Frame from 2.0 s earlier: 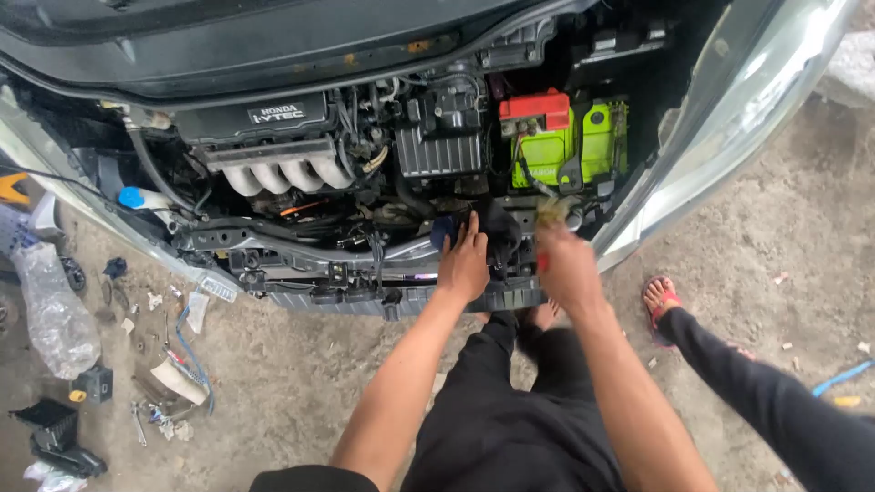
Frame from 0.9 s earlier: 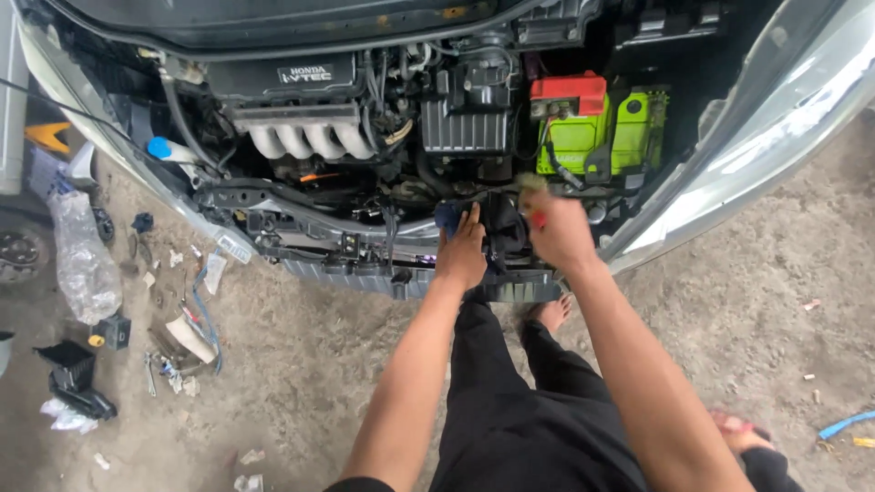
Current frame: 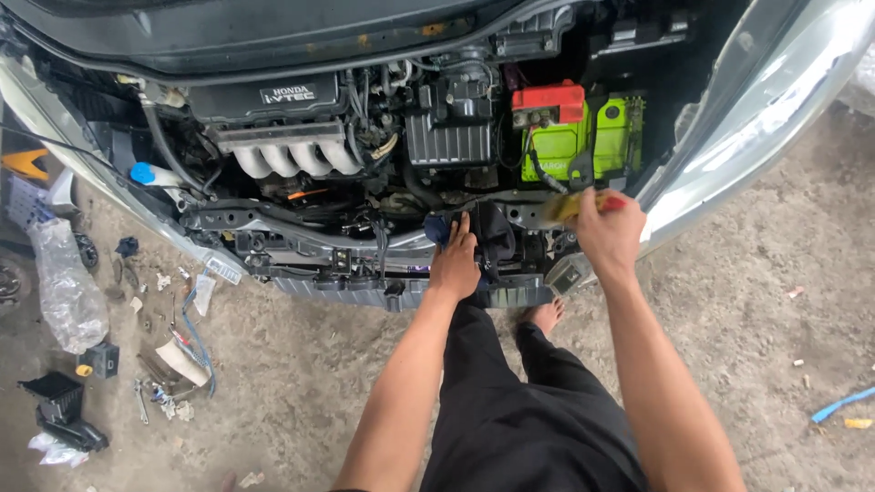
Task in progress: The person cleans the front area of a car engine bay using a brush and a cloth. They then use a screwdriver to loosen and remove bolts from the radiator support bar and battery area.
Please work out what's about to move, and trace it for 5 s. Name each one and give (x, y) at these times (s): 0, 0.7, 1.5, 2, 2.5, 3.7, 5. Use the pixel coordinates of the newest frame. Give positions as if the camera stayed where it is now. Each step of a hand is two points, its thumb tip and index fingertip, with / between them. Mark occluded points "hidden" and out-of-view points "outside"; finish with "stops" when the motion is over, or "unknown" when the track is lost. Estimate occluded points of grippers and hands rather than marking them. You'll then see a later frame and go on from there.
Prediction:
yellow paintbrush with red tip: (581, 206) (566, 253) (575, 259) (561, 264) (554, 263) (564, 238) (596, 337)
black and navy cloth: (476, 230) (477, 229) (472, 232) (475, 229) (474, 231) (467, 230) (551, 199)
left hand: (471, 262)/(476, 250) (474, 262)/(476, 250) (473, 259)/(475, 249) (474, 261)/(476, 250) (474, 259)/(475, 248) (461, 260)/(464, 248) (548, 231)/(569, 211)
right hand: (579, 194)/(574, 210) (553, 268)/(549, 257) (566, 257)/(564, 251) (547, 270)/(546, 263) (542, 275)/(539, 265) (555, 242)/(553, 234) (608, 339)/(605, 341)

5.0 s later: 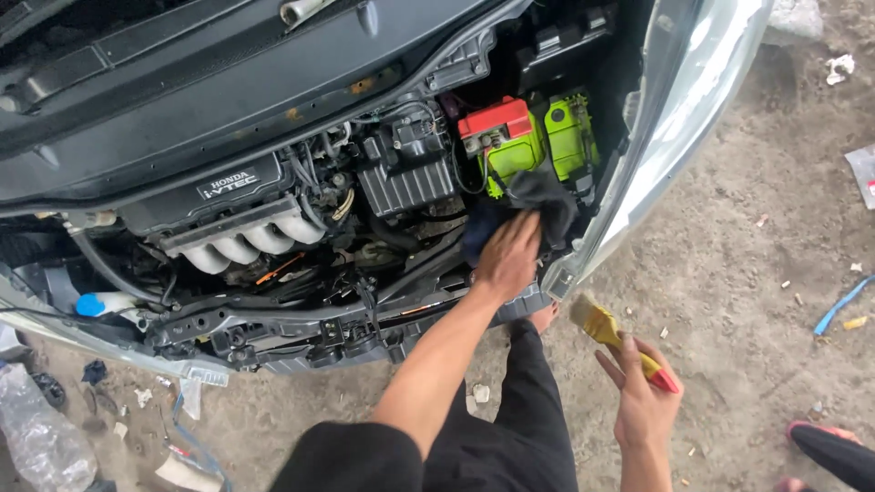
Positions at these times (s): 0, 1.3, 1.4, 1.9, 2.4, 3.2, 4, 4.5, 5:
yellow paintbrush with red tip: (615, 340) (595, 330) (593, 332) (602, 340) (603, 338) (610, 330) (613, 292) (608, 334) (558, 275)
black and navy cloth: (525, 212) (497, 218) (501, 219) (499, 230) (509, 235) (514, 234) (550, 256) (517, 263) (440, 281)
left hand: (532, 244)/(545, 218) (497, 245)/(500, 224) (513, 236)/(521, 233) (496, 251)/(491, 222) (501, 248)/(508, 237) (505, 248)/(514, 223) (547, 279)/(556, 268) (506, 286)/(517, 261) (421, 305)/(426, 280)
right hand: (628, 340)/(624, 341) (605, 327)/(599, 328) (603, 330)/(598, 329) (613, 338)/(608, 337) (616, 336)/(609, 338) (618, 334)/(615, 324) (622, 291)/(626, 289) (624, 336)/(621, 338) (563, 280)/(567, 272)

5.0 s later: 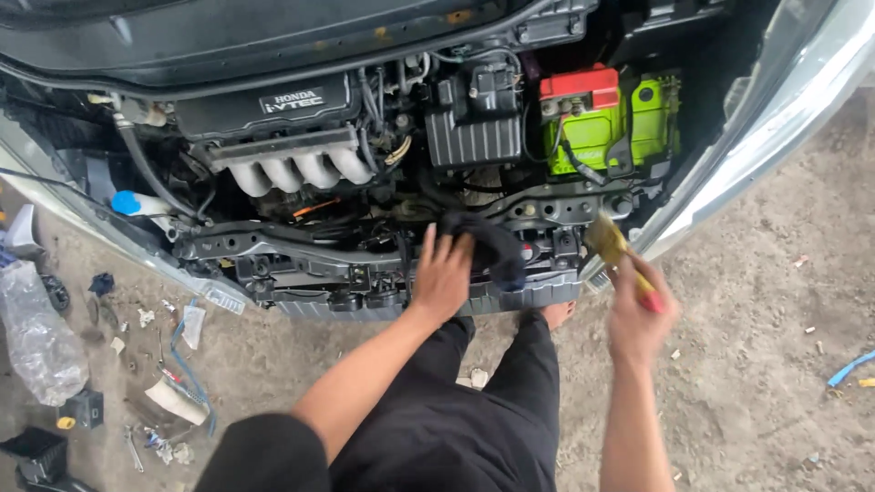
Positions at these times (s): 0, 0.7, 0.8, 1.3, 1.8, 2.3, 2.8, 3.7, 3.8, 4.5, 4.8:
yellow paintbrush with red tip: (621, 257) (498, 264) (508, 256) (521, 257) (515, 248) (499, 195) (457, 211) (460, 227) (482, 224) (541, 298) (546, 303)
black and navy cloth: (485, 246) (442, 248) (442, 248) (443, 249) (442, 250) (442, 251) (441, 248) (424, 260) (416, 249) (459, 219) (506, 195)
left hand: (462, 267)/(471, 242) (415, 265)/(425, 242) (416, 266)/(426, 246) (417, 266)/(425, 248) (416, 268)/(425, 249) (419, 265)/(428, 247) (419, 263)/(426, 247) (412, 257)/(414, 234) (404, 241)/(416, 244) (482, 252)/(486, 226) (516, 231)/(526, 196)
right hand: (626, 263)/(631, 256) (490, 281)/(487, 261) (498, 274)/(499, 255) (514, 266)/(514, 251) (512, 255)/(513, 244) (490, 198)/(497, 200) (450, 216)/(451, 207) (460, 224)/(456, 232) (484, 223)/(481, 225) (553, 297)/(548, 295) (558, 301)/(553, 297)

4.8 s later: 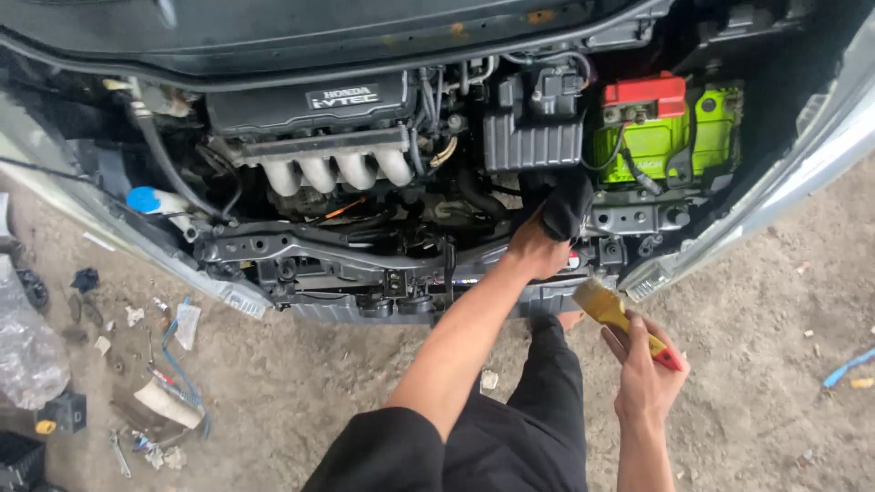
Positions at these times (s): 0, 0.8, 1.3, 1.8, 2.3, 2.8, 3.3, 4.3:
yellow paintbrush with red tip: (622, 321) (646, 343) (641, 342) (619, 343) (543, 277) (485, 292) (493, 305) (441, 304)
black and navy cloth: (561, 205) (502, 237) (522, 256) (540, 255) (437, 314) (380, 243) (386, 249) (382, 253)
left hand: (570, 242)/(583, 207) (495, 261)/(515, 241) (507, 291)/(523, 260) (515, 279)/(540, 250) (415, 288)/(430, 301) (398, 274)/(388, 257) (411, 282)/(405, 269) (398, 283)/(400, 265)
right hand: (638, 320)/(628, 315) (662, 339)/(653, 340) (657, 338)/(648, 335) (632, 337)/(625, 334) (542, 286)/(542, 275) (477, 305)/(474, 290) (491, 305)/(491, 299) (434, 311)/(430, 296)

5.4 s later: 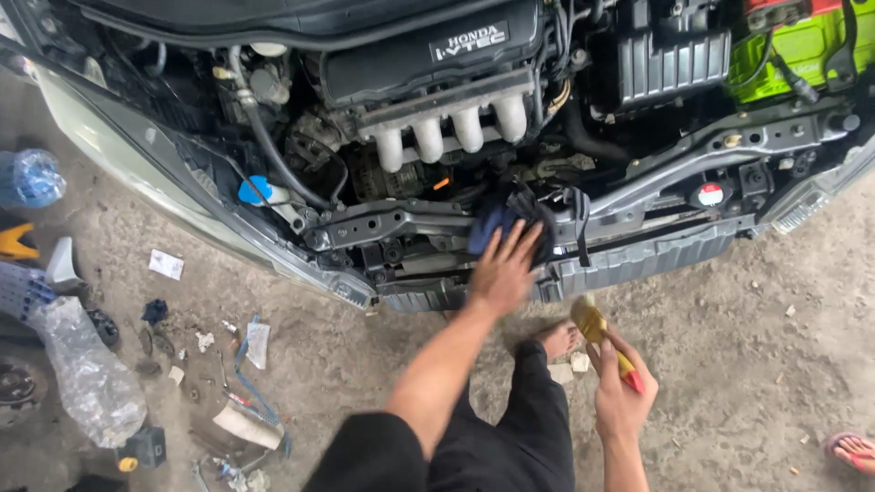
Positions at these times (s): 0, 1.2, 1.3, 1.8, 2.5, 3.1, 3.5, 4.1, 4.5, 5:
yellow paintbrush with red tip: (603, 340) (575, 288) (557, 257) (481, 250) (463, 212) (431, 220) (412, 218) (472, 253) (473, 282) (393, 269)
black and navy cloth: (513, 224) (478, 243) (473, 241) (447, 232) (369, 207) (373, 206) (346, 222) (356, 214) stops
left hand: (541, 272)/(543, 236) (464, 265)/(470, 254) (458, 273)/(462, 256) (435, 248)/(434, 237) (383, 230)/(387, 202) (382, 228)/(389, 200) (348, 247)/(356, 218) (354, 240)/(363, 216) stops
right hand: (604, 346)/(599, 337) (572, 293)/(571, 282) (547, 268)/(547, 256) (487, 261)/(484, 251) (449, 223)/(450, 214) (427, 237)/(424, 219) (403, 239)/(401, 218) (452, 258)/(453, 244) (454, 286)/(456, 269) (393, 281)/(384, 267)

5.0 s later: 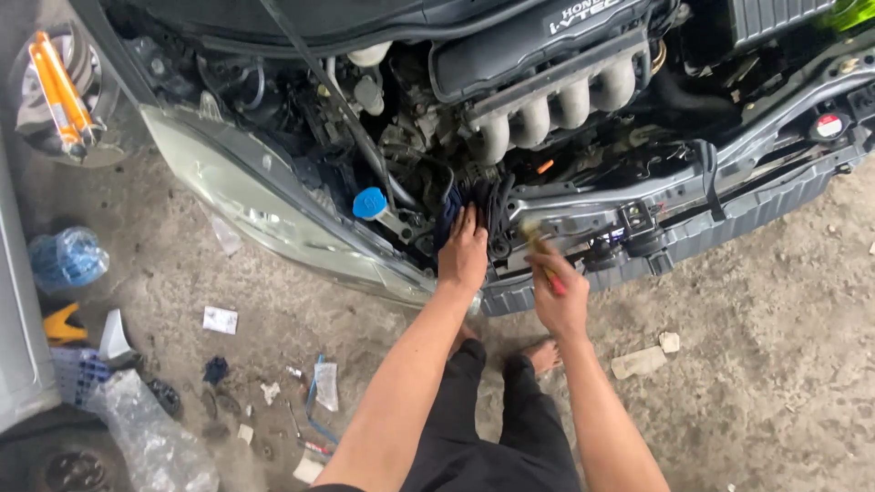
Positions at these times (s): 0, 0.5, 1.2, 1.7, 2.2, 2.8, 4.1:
yellow paintbrush with red tip: (541, 254) (534, 259) (555, 256) (562, 243) (571, 215) (459, 210) (648, 280)
black and navy cloth: (474, 213) (476, 211) (476, 211) (477, 212) (463, 225) (442, 273) (524, 203)
left hand: (477, 240)/(479, 215) (474, 241)/(478, 215) (474, 241)/(479, 215) (479, 241)/(481, 219) (463, 248)/(453, 228) (428, 286)/(431, 270) (531, 224)/(538, 225)
right hand: (542, 268)/(533, 254) (529, 270)/(517, 261) (537, 265)/(527, 253) (562, 259)/(550, 248) (558, 234)/(549, 219) (464, 211)/(455, 200) (649, 286)/(651, 271)

